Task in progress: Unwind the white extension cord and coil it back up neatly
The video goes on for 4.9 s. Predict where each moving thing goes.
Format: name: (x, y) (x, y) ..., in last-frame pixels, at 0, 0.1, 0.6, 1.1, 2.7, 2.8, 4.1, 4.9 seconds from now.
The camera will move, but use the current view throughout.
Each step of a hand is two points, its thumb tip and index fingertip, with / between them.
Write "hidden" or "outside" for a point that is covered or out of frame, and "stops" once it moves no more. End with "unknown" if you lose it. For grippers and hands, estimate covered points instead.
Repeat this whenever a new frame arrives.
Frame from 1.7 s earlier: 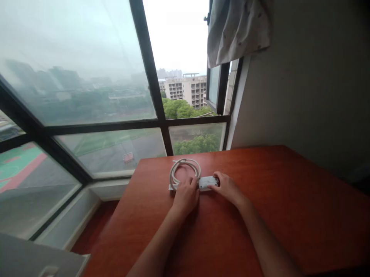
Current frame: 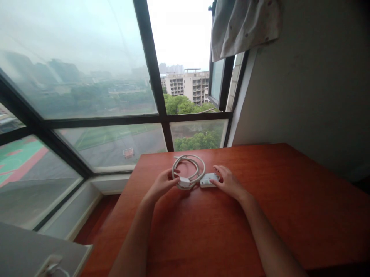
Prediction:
white extension cord: (195, 175) (195, 174) (193, 174) (200, 175) (201, 190) stops
left hand: (182, 179)/(181, 174) (183, 178)/(182, 173) (186, 177)/(185, 172) (177, 169)/(177, 168) (185, 175)/(188, 171) (185, 174)/(188, 170) (181, 168)/(184, 174) (192, 205)/(191, 211)
right hand: (212, 179)/(212, 168) (210, 178)/(209, 169) (203, 181)/(200, 179) (230, 161)/(224, 160) (228, 164)/(229, 164) (228, 164)/(229, 164) (228, 168)/(221, 167) (210, 194)/(209, 186)

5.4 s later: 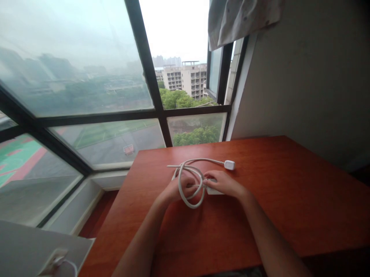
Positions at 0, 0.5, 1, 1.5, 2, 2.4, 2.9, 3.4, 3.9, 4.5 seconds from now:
white extension cord: (197, 182) (194, 174) (194, 178) (194, 179) (198, 179) (198, 176) (197, 177) (202, 176) (190, 169) (196, 173)
left hand: (196, 188)/(188, 194) (197, 179)/(194, 181) (200, 183)/(201, 173) (199, 184)/(201, 175) unknown
right hand: (203, 183)/(202, 181) (212, 168)/(212, 157) (204, 177)/(203, 161) (205, 175)/(200, 166) (221, 166)/(218, 160) (223, 167)/(218, 164) (211, 169)/(206, 167) (183, 188)/(181, 180) (193, 169)/(187, 161) (196, 164)/(194, 160)

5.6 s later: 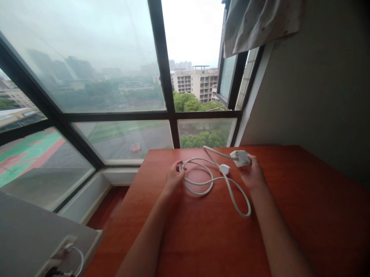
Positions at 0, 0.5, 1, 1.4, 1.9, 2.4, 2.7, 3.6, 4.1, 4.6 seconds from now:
white extension cord: (215, 176) (212, 178) (210, 179) (209, 180) (208, 183) (200, 190) (200, 190) (192, 189) (191, 190) (196, 187)
left hand: (185, 170)/(183, 162) (183, 167)/(182, 162) (184, 162)/(188, 163) (196, 172)/(197, 170) (202, 194)/(203, 180) (174, 232)/(184, 211) (179, 232)/(187, 213) (146, 213)/(162, 197) (196, 213)/(200, 198) (182, 196)/(188, 193)
right hand: (245, 155)/(241, 153) (231, 160)/(226, 155) (225, 162)/(220, 158) (221, 163)/(217, 161) (217, 165)/(211, 165) (218, 179)/(216, 177) (213, 179)/(211, 180) (187, 204)/(191, 204) (210, 173)/(208, 169) (227, 173)/(223, 168)

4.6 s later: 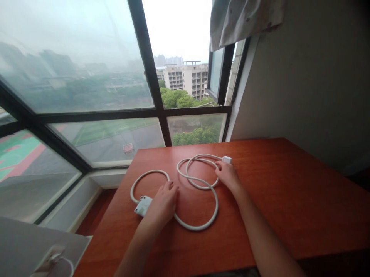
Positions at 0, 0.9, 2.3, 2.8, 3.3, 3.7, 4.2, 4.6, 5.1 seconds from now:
white extension cord: (188, 185) (193, 178) (194, 176) (192, 178) (189, 170) (186, 165) (184, 170) (187, 173) (189, 177)
left hand: (174, 196)/(180, 192) (180, 177)/(184, 172) (201, 163)/(203, 165) (163, 153)/(163, 148) (148, 144)/(150, 139) (163, 135)/(165, 129) (173, 123)/(172, 125) (166, 135)/(168, 131) (176, 153)/(176, 149)
right hand: (218, 169)/(215, 164) (228, 169)/(225, 166) (215, 165)/(212, 158) (234, 155)/(232, 151) (228, 166)/(227, 166) (215, 171)/(213, 172) (208, 179)/(203, 177) (220, 157)/(217, 156) (228, 167)/(224, 165)

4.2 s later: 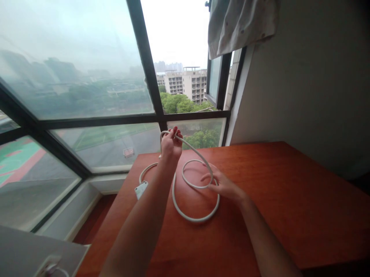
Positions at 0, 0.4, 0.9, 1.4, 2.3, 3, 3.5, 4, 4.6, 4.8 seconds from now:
white extension cord: (184, 175) (187, 178) (189, 182) (189, 183) (188, 185) stops
left hand: (173, 128)/(173, 130) (166, 140)/(168, 136) (176, 158)/(176, 154) (171, 167)/(172, 162) (184, 186)/(194, 183) (198, 194)/(202, 194) (169, 163)/(168, 159) (173, 162)/(172, 163) (180, 175)/(182, 173) (184, 176)/(188, 170)
right hand: (208, 184)/(203, 182) (219, 161)/(217, 161) (228, 171)/(225, 169) (229, 167)/(227, 165) (229, 170)/(226, 167) (229, 172)/(229, 177) (229, 172)/(229, 177) (227, 172)/(228, 176) (223, 173)/(223, 176) (222, 173)/(223, 176)

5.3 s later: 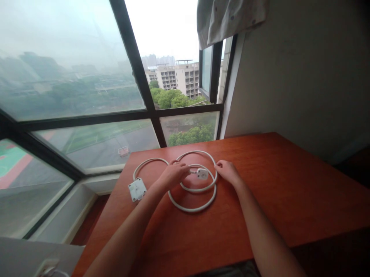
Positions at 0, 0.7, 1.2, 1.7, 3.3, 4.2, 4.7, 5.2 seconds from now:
left hand: (190, 174)/(190, 176) (207, 185)/(204, 193) (204, 179)/(208, 185) (212, 195)/(212, 202) (203, 194)/(204, 197) (206, 188)/(207, 191) (200, 184)/(201, 184) (199, 183)/(203, 184)
right hand: (216, 166)/(216, 169) (212, 163)/(212, 165) (205, 171)/(203, 173) (208, 164)/(207, 170) (217, 157)/(218, 161) (208, 158)/(201, 162) (202, 164)/(199, 168) (199, 168)/(200, 172)

